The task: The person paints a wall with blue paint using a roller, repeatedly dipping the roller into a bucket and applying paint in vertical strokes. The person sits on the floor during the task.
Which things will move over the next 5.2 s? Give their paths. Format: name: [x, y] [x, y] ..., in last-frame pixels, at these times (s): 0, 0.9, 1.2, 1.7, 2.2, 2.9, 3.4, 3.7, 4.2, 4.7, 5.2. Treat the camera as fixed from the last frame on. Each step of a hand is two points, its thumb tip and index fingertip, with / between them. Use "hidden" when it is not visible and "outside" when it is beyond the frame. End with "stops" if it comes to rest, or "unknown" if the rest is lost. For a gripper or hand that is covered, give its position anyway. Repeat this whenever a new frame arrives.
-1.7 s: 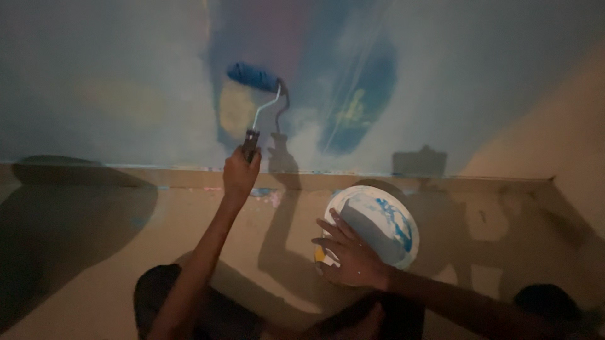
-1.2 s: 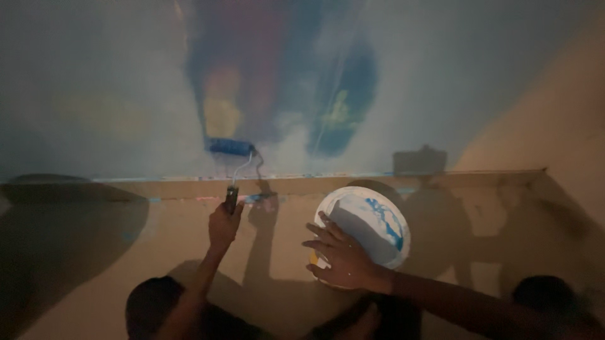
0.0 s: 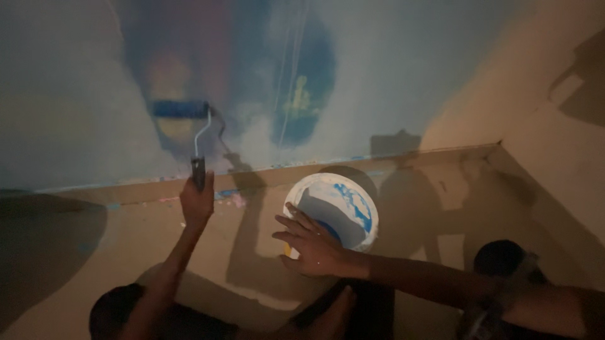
small blue paint roller with black handle: [198, 134] [195, 124] [196, 133] [194, 111] [182, 89] [179, 60] [170, 37] [179, 82] [176, 79] [154, 59] [169, 81]
left hand: [212, 172]/[206, 184] [210, 164]/[201, 175] [209, 171]/[200, 185] [211, 151]/[206, 160] [194, 135]/[184, 142] [190, 109]/[190, 121] [188, 86]/[188, 96] [192, 124]/[188, 132] [188, 123]/[184, 133] [177, 109]/[179, 114] [191, 120]/[186, 123]
right hand: [284, 260]/[277, 236] [296, 282]/[280, 261] [325, 339]/[312, 318] outside/[277, 337] [248, 288]/[248, 288] [258, 188]/[264, 195] [324, 221]/[323, 223] [368, 218]/[344, 214] [399, 251]/[388, 263] [247, 203]/[259, 207] [255, 198]/[256, 196]

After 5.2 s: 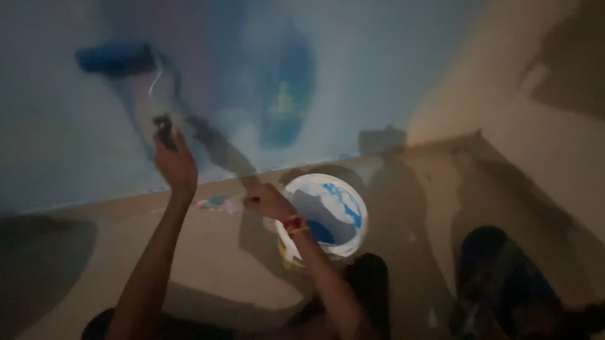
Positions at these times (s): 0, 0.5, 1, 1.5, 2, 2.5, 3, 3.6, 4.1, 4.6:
small blue paint roller with black handle: [149, 91] [170, 119] [173, 119] [188, 161] [168, 133] [174, 167] [160, 117] [185, 172] [159, 127] [178, 166]
left hand: [175, 128]/[170, 131] [185, 151]/[177, 155] [189, 155]/[187, 159] [204, 189]/[196, 192] [181, 168]/[179, 175] [188, 192]/[180, 203] [176, 153]/[174, 161] [200, 193]/[200, 203] [179, 158]/[182, 166] [193, 188]/[196, 198]

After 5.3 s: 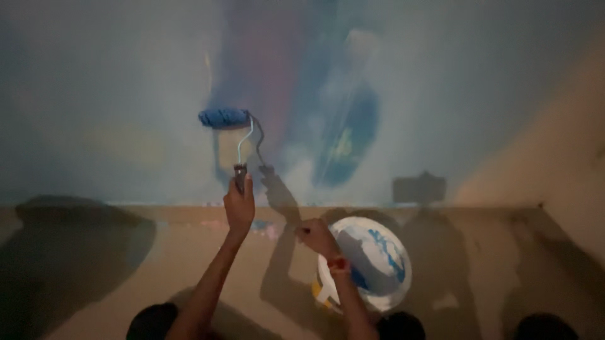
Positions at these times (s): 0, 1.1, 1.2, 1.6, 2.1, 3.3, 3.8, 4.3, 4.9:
small blue paint roller with black handle: [238, 144] [251, 155] [251, 159] [252, 207] [238, 160] [243, 198] [241, 202] [245, 203] [251, 169]
left hand: [249, 177]/[247, 185] [258, 182]/[252, 191] [258, 187]/[253, 195] [261, 224]/[259, 237] [246, 190]/[246, 202] [251, 220]/[248, 232] [249, 223]/[247, 236] [251, 227]/[247, 237] [258, 198]/[253, 206]

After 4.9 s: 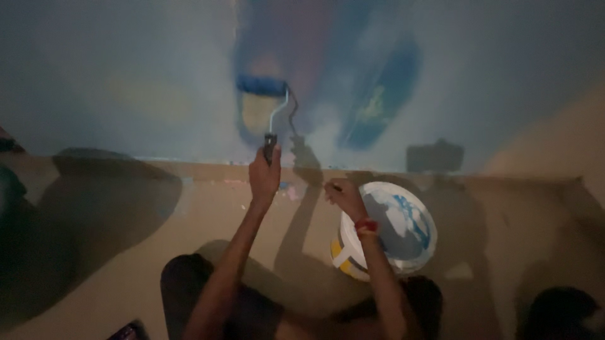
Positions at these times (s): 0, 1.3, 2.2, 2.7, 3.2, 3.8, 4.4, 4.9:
small blue paint roller with black handle: [270, 114] [266, 137] [271, 137] [267, 125] [262, 100] [273, 113] [271, 131] [269, 95]
left hand: [278, 147]/[272, 157] [272, 167]/[269, 181] [278, 167]/[276, 182] [274, 155]/[272, 162] [268, 142]/[265, 150] [282, 150]/[278, 156] [278, 159]/[274, 171] [277, 131]/[272, 143]
right hand: [327, 184]/[325, 189] [315, 185]/[325, 195] [316, 187]/[317, 183] [315, 189]/[323, 191] [316, 187]/[318, 189] [318, 191]/[324, 195] [317, 186]/[326, 193] [321, 184]/[323, 192]

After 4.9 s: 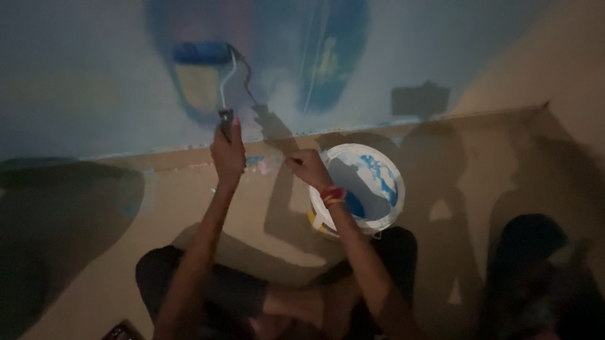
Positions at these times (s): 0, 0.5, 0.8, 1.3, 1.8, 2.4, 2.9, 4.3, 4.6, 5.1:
small blue paint roller with black handle: [221, 86] [226, 98] [228, 92] [230, 112] [234, 107] [239, 129] [229, 104] [233, 112] [220, 74] [224, 90]
left hand: [236, 121]/[234, 131] [240, 133]/[241, 142] [239, 127]/[236, 132] [240, 145]/[236, 150] [246, 138]/[241, 138] [249, 159]/[241, 160] [243, 150]/[236, 137] [249, 147]/[248, 146] [238, 125]/[238, 128] [242, 132]/[238, 123]
right hand: [288, 161]/[291, 167] [292, 162]/[299, 170] [295, 160]/[298, 170] [297, 157]/[299, 167] [295, 157]/[297, 164] [297, 159]/[300, 166] [305, 157]/[305, 164] [291, 161]/[292, 165] [296, 162]/[294, 163] [299, 155]/[299, 162]

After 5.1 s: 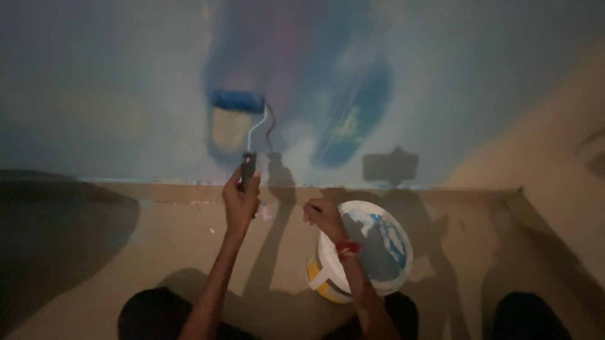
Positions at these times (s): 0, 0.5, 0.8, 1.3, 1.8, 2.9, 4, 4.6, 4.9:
small blue paint roller with black handle: [249, 131] [247, 154] [251, 125] [248, 169] [254, 118] [246, 161] [242, 143] [241, 137] [236, 137]
left hand: [259, 176]/[254, 165] [256, 191]/[252, 192] [260, 164]/[252, 165] [257, 200]/[248, 200] [261, 160]/[253, 156] [255, 194]/[248, 195] [249, 176]/[243, 175] [250, 172]/[245, 169] [244, 173]/[237, 173]

